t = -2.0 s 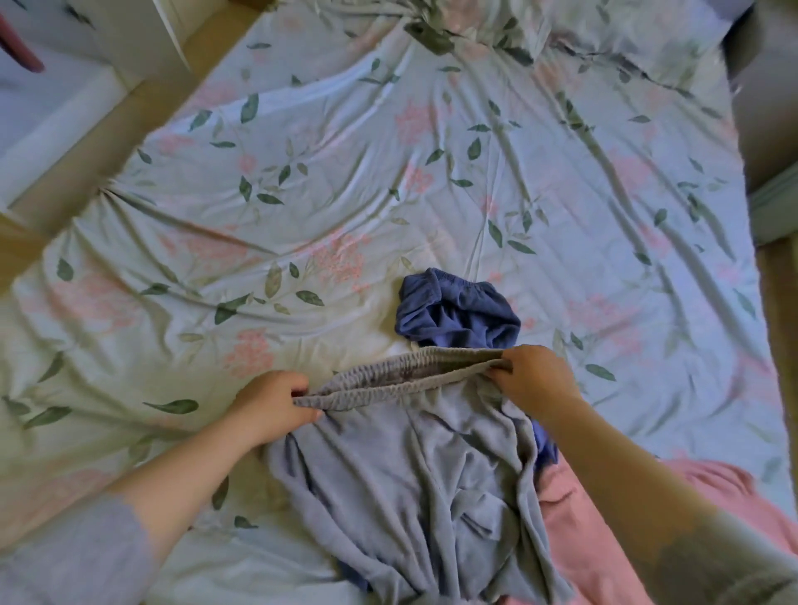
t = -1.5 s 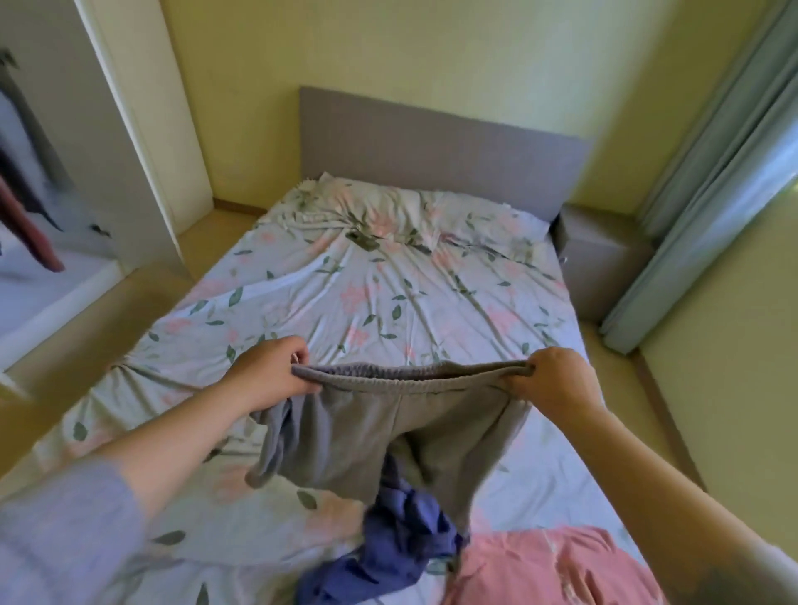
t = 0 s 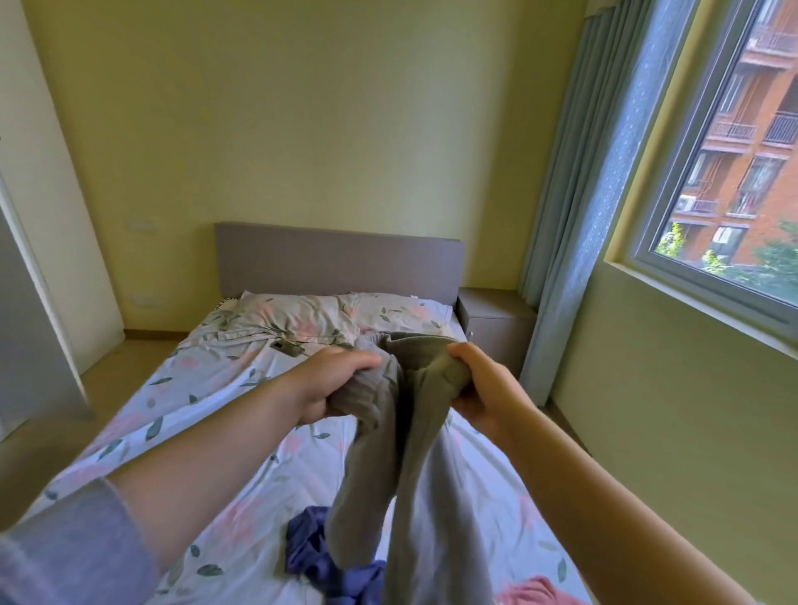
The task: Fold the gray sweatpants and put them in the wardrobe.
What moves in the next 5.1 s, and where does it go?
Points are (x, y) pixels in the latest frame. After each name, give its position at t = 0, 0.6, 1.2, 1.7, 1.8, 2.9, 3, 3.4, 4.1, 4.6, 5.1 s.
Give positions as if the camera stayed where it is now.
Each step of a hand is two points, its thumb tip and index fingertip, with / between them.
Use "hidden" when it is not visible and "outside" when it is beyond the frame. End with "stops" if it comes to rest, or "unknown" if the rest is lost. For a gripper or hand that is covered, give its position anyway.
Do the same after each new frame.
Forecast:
gray sweatpants: (411, 468) (357, 502) (356, 512) (370, 514) (370, 516) (344, 518) (357, 513) (368, 502) (353, 545) (335, 485) (358, 496)
left hand: (382, 363)/(380, 370) (374, 379)/(374, 369) (363, 397)/(371, 385) (368, 393)/(379, 385) (363, 392)/(374, 382) (306, 376)/(335, 358) (295, 378)/(321, 361) (296, 377)/(329, 363) (380, 427)/(369, 413) (383, 390)/(380, 376) (396, 383)/(397, 357)
right hand: (446, 352)/(438, 357) (401, 384)/(388, 395) (380, 409)/(395, 401) (378, 405)/(397, 416) (388, 397)/(392, 414) (417, 444)/(428, 428) (411, 427)/(423, 407) (424, 407)/(454, 373) (366, 399)/(376, 378) (444, 469)/(441, 470) (461, 515)/(458, 514)

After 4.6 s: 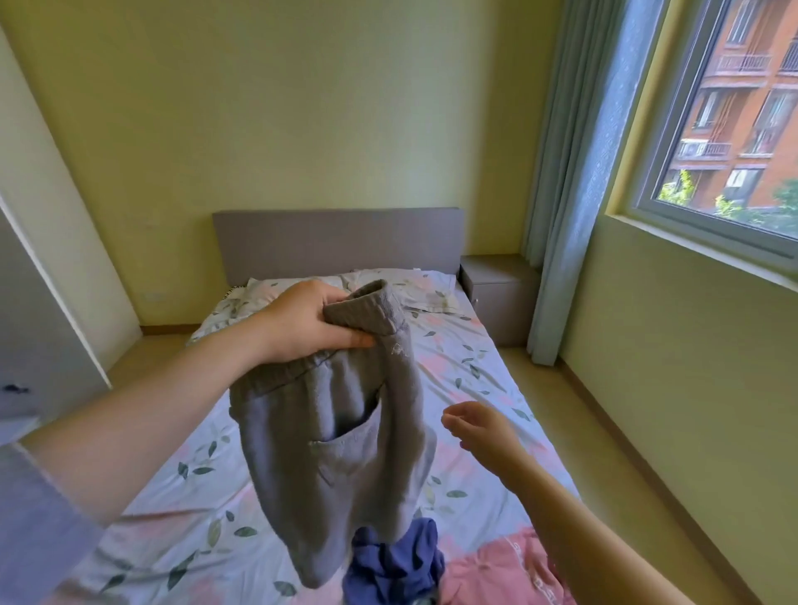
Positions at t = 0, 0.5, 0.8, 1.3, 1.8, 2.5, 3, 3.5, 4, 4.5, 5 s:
gray sweatpants: (337, 430) (363, 444) (447, 487) outside outside outside outside outside outside outside outside
left hand: (373, 342)/(369, 330) (382, 333)/(384, 312) (421, 390)/(403, 391) (507, 522)/(493, 533) outside outside outside outside outside outside outside
right hand: (442, 415)/(440, 417) (463, 457)/(461, 458) (567, 481)/(566, 477) outside outside outside outside outside outside outside outside

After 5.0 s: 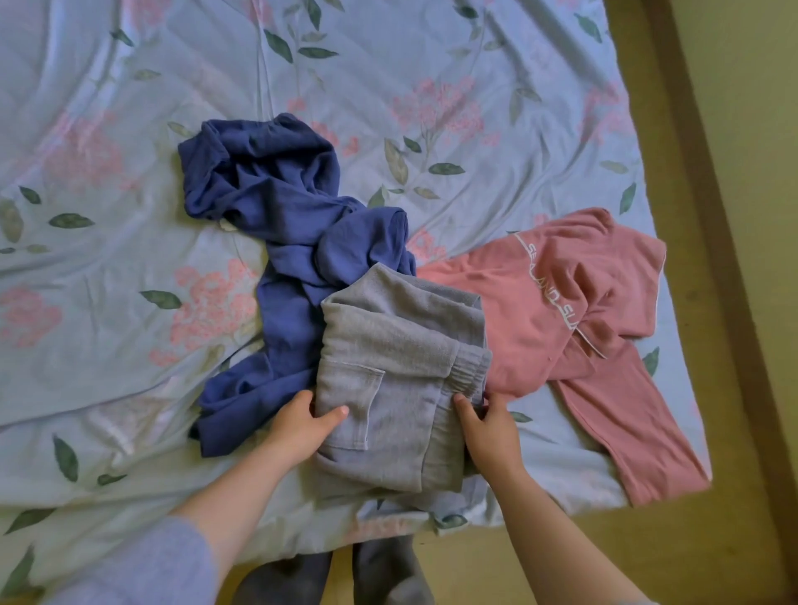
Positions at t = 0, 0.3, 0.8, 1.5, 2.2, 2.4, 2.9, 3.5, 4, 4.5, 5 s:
gray sweatpants: (399, 384) (403, 392) (411, 418) hidden hidden hidden hidden hidden hidden hidden hidden
left hand: (345, 406)/(324, 402) (363, 402)/(346, 393) (338, 370)/(321, 366) unknown
right hand: (456, 393)/(470, 392) (442, 399)/(461, 388) (476, 367)/(496, 345) unknown

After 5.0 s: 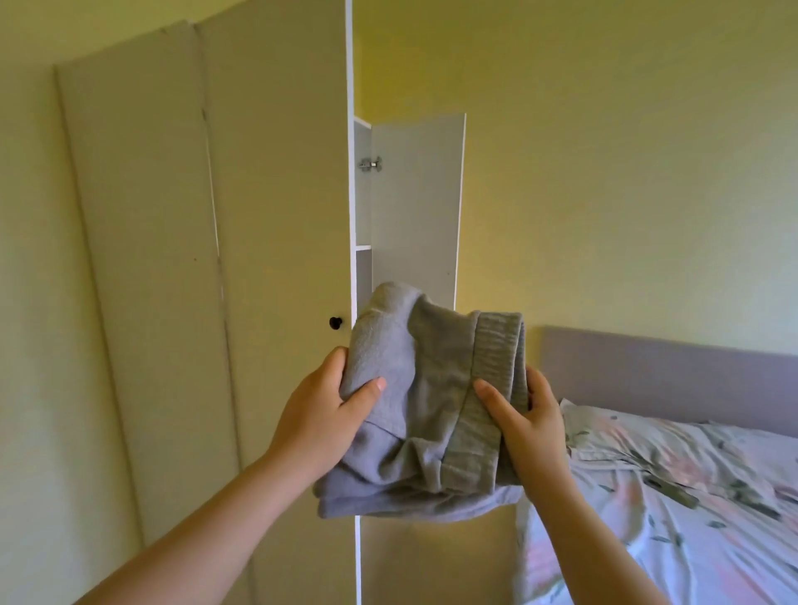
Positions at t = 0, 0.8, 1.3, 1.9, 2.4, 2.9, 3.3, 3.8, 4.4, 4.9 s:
gray sweatpants: (424, 402) (494, 337) (502, 304) (468, 279) (421, 264) (366, 239) (335, 228) (320, 245) (321, 242) (302, 240)
left hand: (378, 377)/(354, 386) (462, 312)/(452, 312) (475, 287)/(466, 291) (451, 266)/(442, 271) (408, 254)/(401, 259) (354, 228)/(350, 232) (321, 216)/(317, 220) (313, 236)/(302, 234) (320, 247)/(315, 246) (305, 247)/(297, 242)
right hand: (479, 384)/(498, 367) (529, 324)/(543, 312) (527, 291)/(539, 283) (487, 267)/(493, 263) (437, 254)/(440, 250) (380, 228)/(384, 224) (347, 217)/(350, 214) (333, 224)/(330, 216) (339, 248)/(330, 237) (320, 244)/(313, 241)

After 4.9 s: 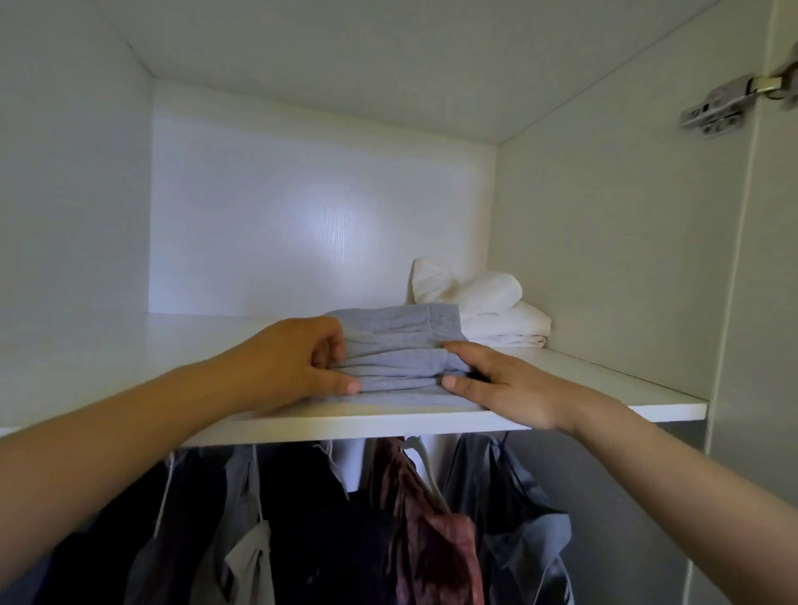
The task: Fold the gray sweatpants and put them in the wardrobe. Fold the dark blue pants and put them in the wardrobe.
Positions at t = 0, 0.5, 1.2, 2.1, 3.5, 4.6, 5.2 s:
gray sweatpants: (393, 353) (370, 337) (369, 322) (380, 324) (380, 324) hidden hidden
left hand: (362, 386)/(344, 362) (350, 357)/(355, 342) (348, 336)/(347, 325) (335, 261)/(335, 248) unknown
right hand: (443, 378)/(429, 359) (410, 354)/(399, 330) (396, 336)/(400, 335) (426, 270)/(421, 252) unknown

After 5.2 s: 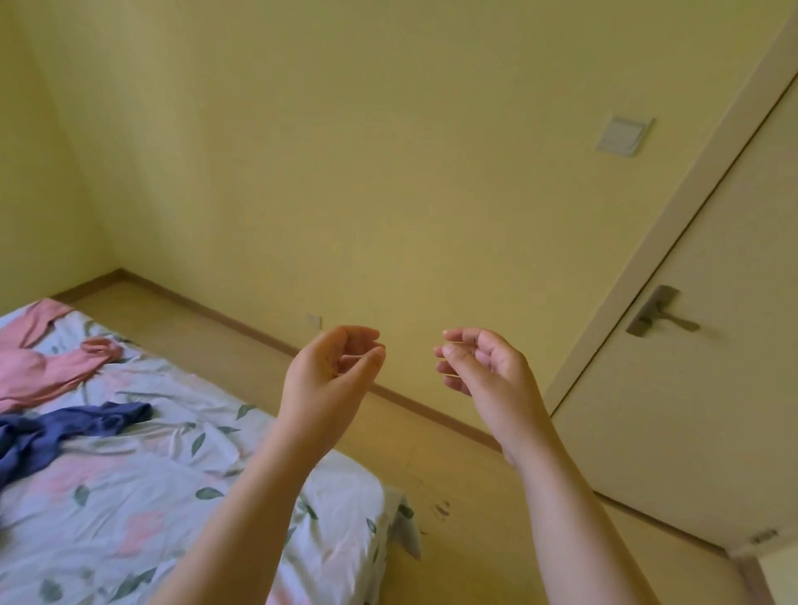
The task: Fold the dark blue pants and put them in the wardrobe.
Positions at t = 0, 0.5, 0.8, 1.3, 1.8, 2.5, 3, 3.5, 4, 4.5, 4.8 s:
left hand: (378, 349)/(379, 336) (475, 279)/(476, 271) (500, 246)/(499, 240) (436, 202)/(435, 196) (368, 190)/(366, 184) (240, 184)/(238, 181) (161, 180)/(157, 177) (74, 190)/(73, 185) outside outside (6, 289)/outside
right hand: (448, 346)/(442, 340) (518, 279)/(514, 275) (530, 244)/(527, 241) (456, 198)/(453, 196) (381, 179)/(377, 179) (252, 173)/(248, 171) (168, 166)/(164, 164) (81, 173)/(74, 174) (5, 188)/outside outside outside

